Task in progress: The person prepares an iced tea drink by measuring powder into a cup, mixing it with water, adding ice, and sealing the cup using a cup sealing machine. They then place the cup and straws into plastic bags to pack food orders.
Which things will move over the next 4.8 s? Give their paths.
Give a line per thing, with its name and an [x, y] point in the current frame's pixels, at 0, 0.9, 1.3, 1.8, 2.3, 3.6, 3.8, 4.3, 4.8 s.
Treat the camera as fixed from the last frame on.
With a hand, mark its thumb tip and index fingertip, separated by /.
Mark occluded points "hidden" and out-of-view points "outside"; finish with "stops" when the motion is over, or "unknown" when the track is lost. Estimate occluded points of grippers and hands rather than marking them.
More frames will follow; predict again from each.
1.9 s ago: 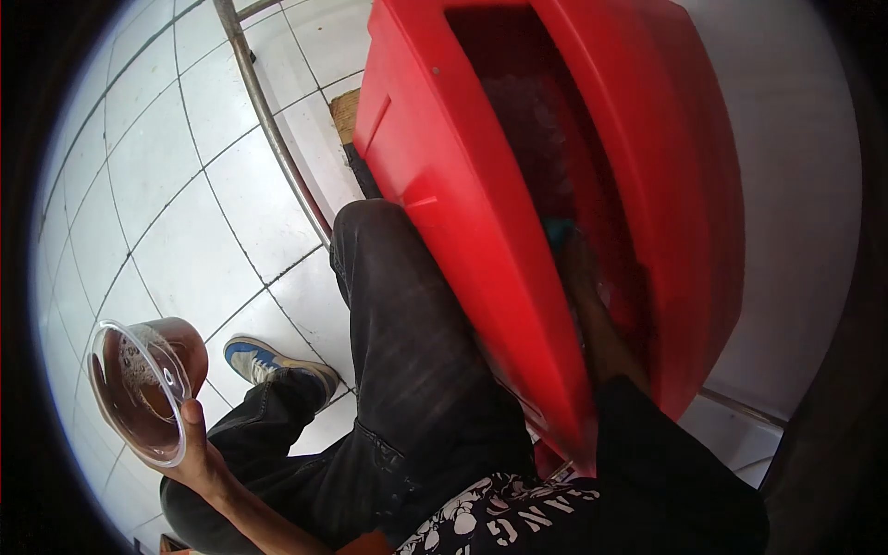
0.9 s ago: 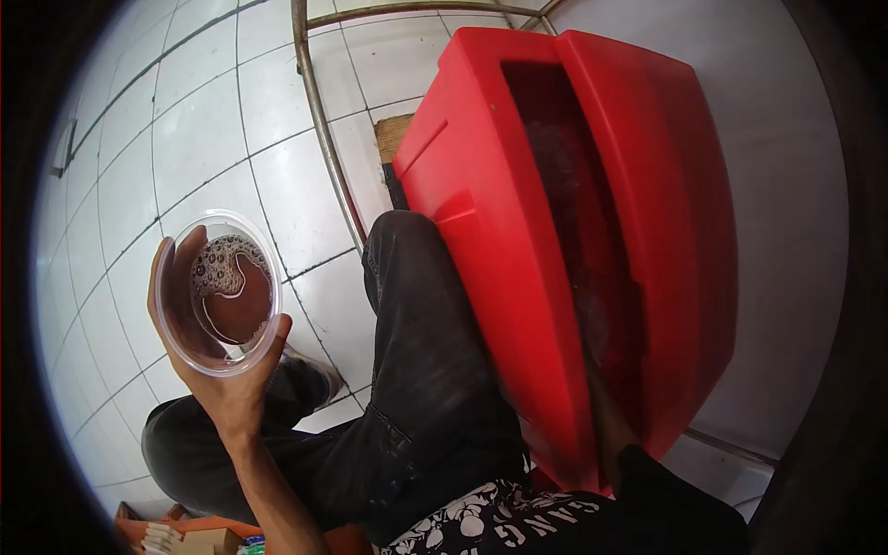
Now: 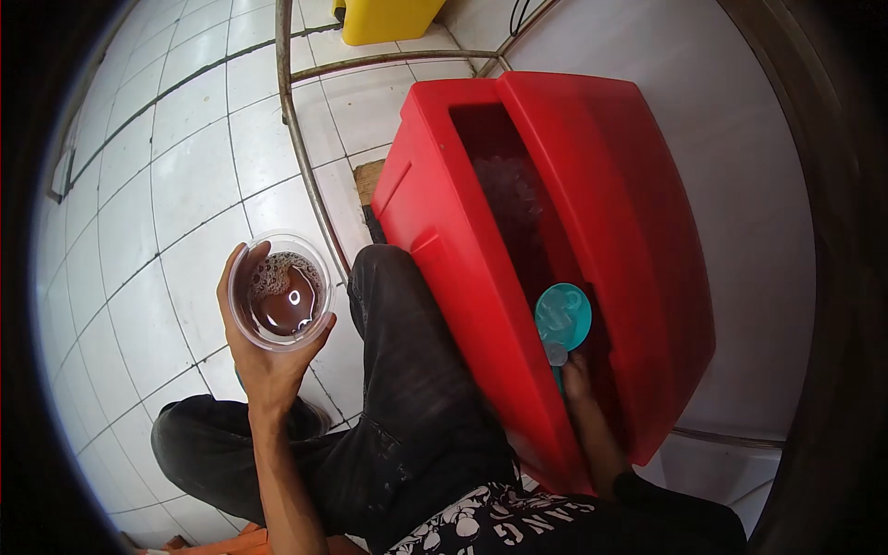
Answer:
clear plastic cup of tea: [280, 291] [408, 324] [588, 289] [605, 291] [605, 296] [400, 281] [381, 282] [76, 188] hidden
teal plastic scoop: [562, 319] [591, 327] [674, 282] [648, 280] [639, 283] hidden hidden hidden hidden
red cooler lid: [624, 243] [624, 243] [624, 243] [624, 243] [624, 243] [624, 243] [624, 243] [624, 243] [565, 309]
left hand: [333, 321]/[246, 244] [447, 366]/[372, 268] [601, 326]/[571, 225] [611, 313]/[601, 241] [610, 322]/[601, 248] [450, 327]/[353, 221] [438, 335]/[333, 220] [100, 251]/[88, 122] unknown
right hand: [556, 351]/[546, 345] [584, 362]/[578, 367] [660, 339]/[651, 334] [652, 326]/[647, 329] [654, 325]/[645, 318] [546, 324]/[546, 307] [541, 325]/[538, 308] [665, 247]/[684, 243] [620, 263]/[638, 255]

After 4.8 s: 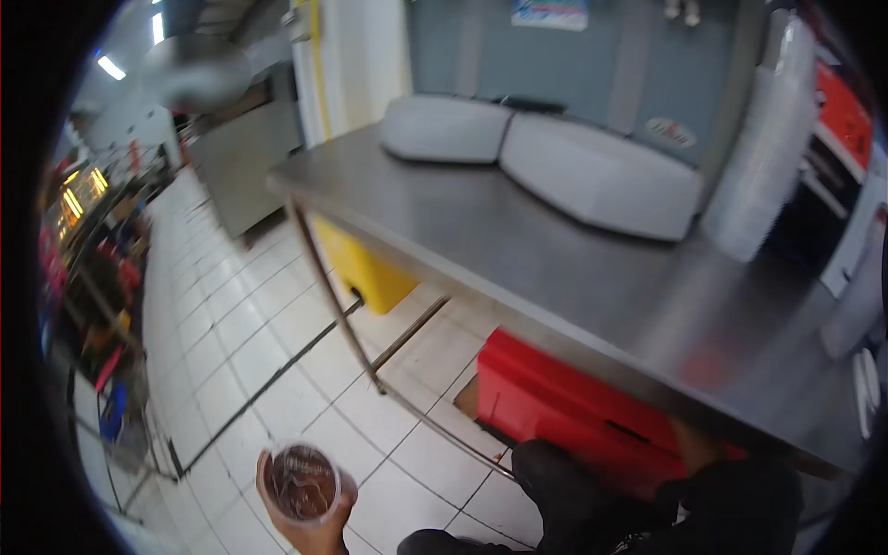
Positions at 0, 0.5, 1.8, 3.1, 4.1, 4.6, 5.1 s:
clear plastic cup of tea: [304, 484] [136, 362] hidden [850, 153] [823, 198] stops
cup sealer's sliding metal tray: hidden [838, 237] [838, 237] [838, 237] [838, 237] [838, 237] [833, 218]
left hand: [344, 487]/[263, 451] [166, 360]/[107, 290] unknown
right hand: [636, 357]/[645, 340] outside [839, 175]/[836, 179] unknown

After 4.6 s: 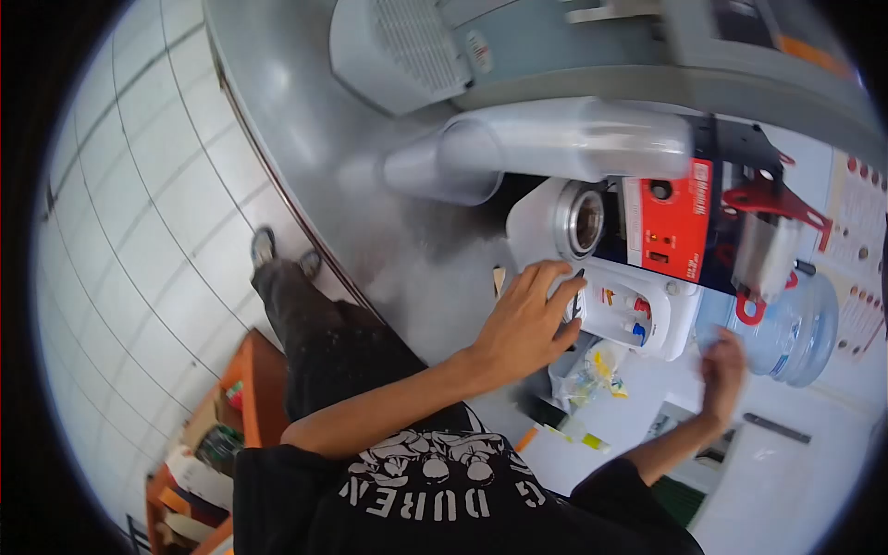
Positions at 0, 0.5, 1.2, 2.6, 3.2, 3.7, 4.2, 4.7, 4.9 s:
cup sealer's sliding metal tray: [544, 226] [545, 233] [543, 237] [556, 231] [580, 204] [620, 222] stops
cup sealer's black-handled lever: [803, 266] [803, 266] [803, 266] [803, 266] [801, 267] [798, 260] [805, 280] [792, 325] [745, 360]
left hand: [571, 326]/[580, 281] [521, 308]/[509, 267] [518, 296]/[497, 248] [531, 267]/[513, 221] [579, 219]/[560, 179] [648, 269]/[659, 225] [751, 261]/[795, 283] stops
right hand: [716, 351]/[715, 328] [781, 288]/[781, 271] [748, 289]/[777, 298] [730, 323]/[757, 323] [808, 256]/[818, 272] [804, 261]/[816, 269] [814, 283]/[823, 294] [813, 341]/[808, 329] [745, 393]/[737, 378]

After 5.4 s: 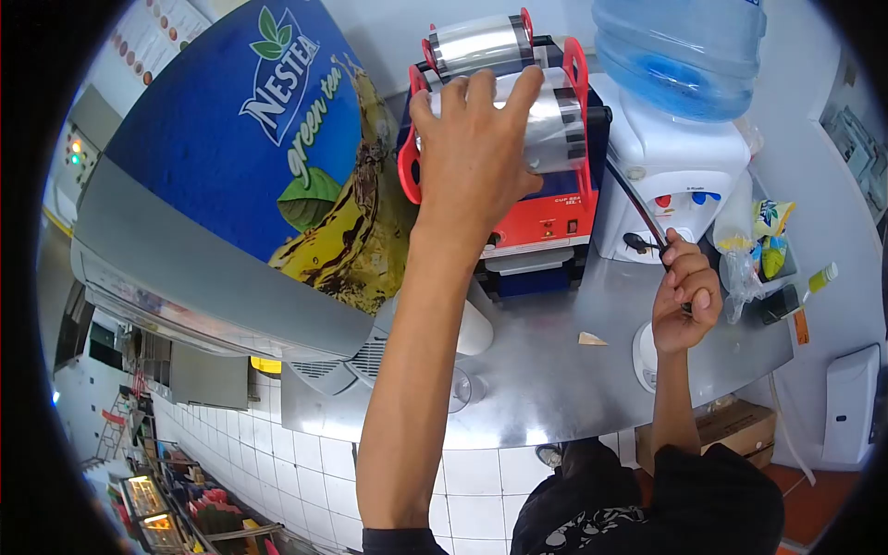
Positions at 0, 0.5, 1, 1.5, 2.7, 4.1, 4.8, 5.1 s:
cup sealer's sliding metal tray: [529, 262] [529, 262] [529, 262] [529, 262] [531, 264] [547, 322] stops
cup sealer's black-handled lever: [663, 247] [670, 251] [668, 249] [674, 236] outside stops
left hand: [515, 165]/[533, 74] [515, 167]/[535, 74] [515, 167]/[533, 75] [516, 168]/[531, 74] [519, 166]/[532, 76] [540, 244]/[559, 187] [549, 313]/[528, 298] [549, 354]/[533, 357]
right hand: [706, 292]/[678, 296] [708, 294]/[678, 299] [707, 294]/[676, 298] [718, 277]/[687, 286] [540, 253]/[537, 257] [575, 293]/[547, 289] [559, 279]/[536, 267] unknown

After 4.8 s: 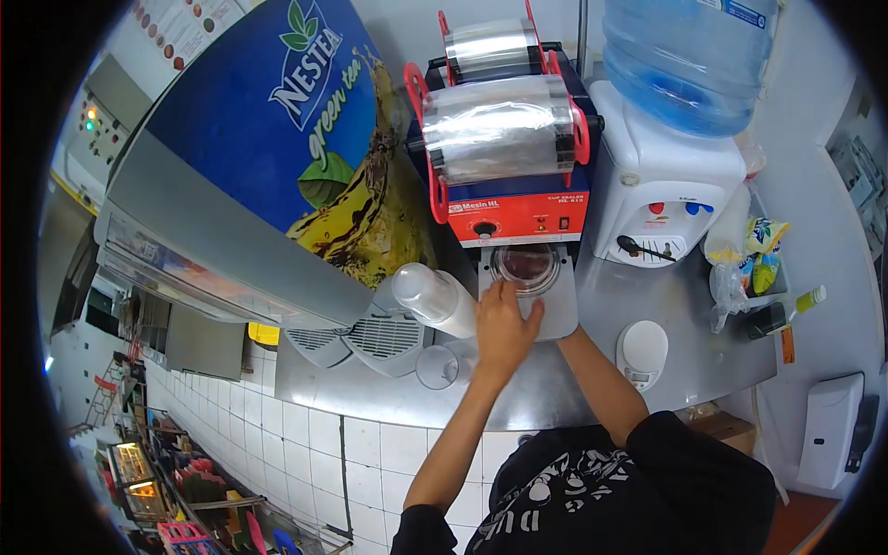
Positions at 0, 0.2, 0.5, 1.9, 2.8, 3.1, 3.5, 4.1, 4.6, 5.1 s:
clear plastic cup of tea: [526, 265] [526, 265] hidden [461, 405] outside outside outside hidden hidden hidden
cup sealer's sliding metal tray: [534, 305] [534, 305] [527, 310] [458, 336] hidden hidden hidden hidden hidden hidden
left hand: [536, 302]/[518, 286] [534, 342]/[520, 343] [522, 335]/[520, 333] [475, 431]/[424, 378] outside outside outside unknown

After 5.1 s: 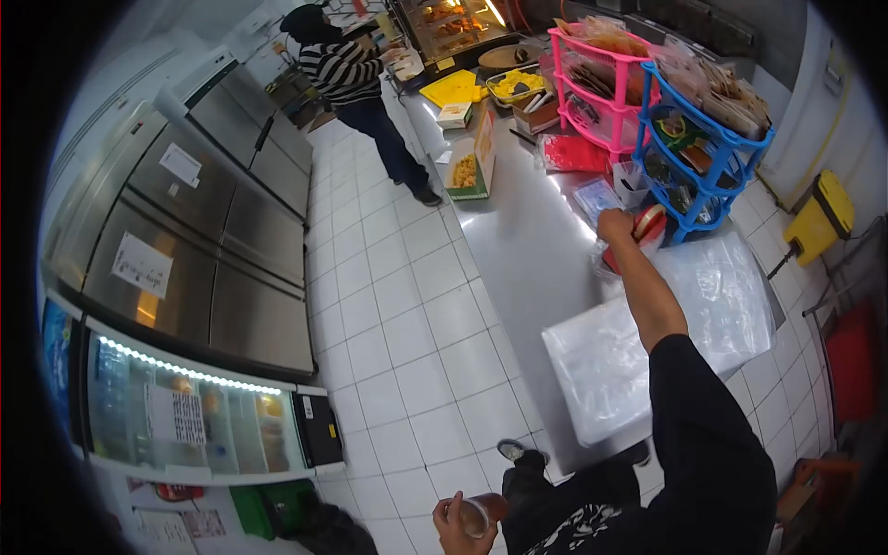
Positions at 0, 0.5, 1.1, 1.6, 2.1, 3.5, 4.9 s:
clear plastic cup of tea: [481, 515] [401, 388] [503, 234] [513, 213] stops
pack of small plastic bags: [597, 200] [594, 200] [566, 205] [537, 237] [550, 263] [596, 190] [517, 136]
single clear plastic bag: hidden hidden hidden hidden hidden [604, 204] [450, 200]
left hand: [489, 515]/[465, 494] [406, 406]/[397, 359] [498, 250]/[510, 210] [522, 227]/[540, 218] [537, 263]/[545, 266] [565, 210]/[581, 188] [439, 193]/[445, 177]
right hand: [604, 218]/[607, 217] [609, 214]/[610, 213] [586, 210]/[588, 208] [585, 223]/[581, 223] [542, 263]/[555, 262] [647, 212]/[656, 224] [463, 206]/[465, 211]

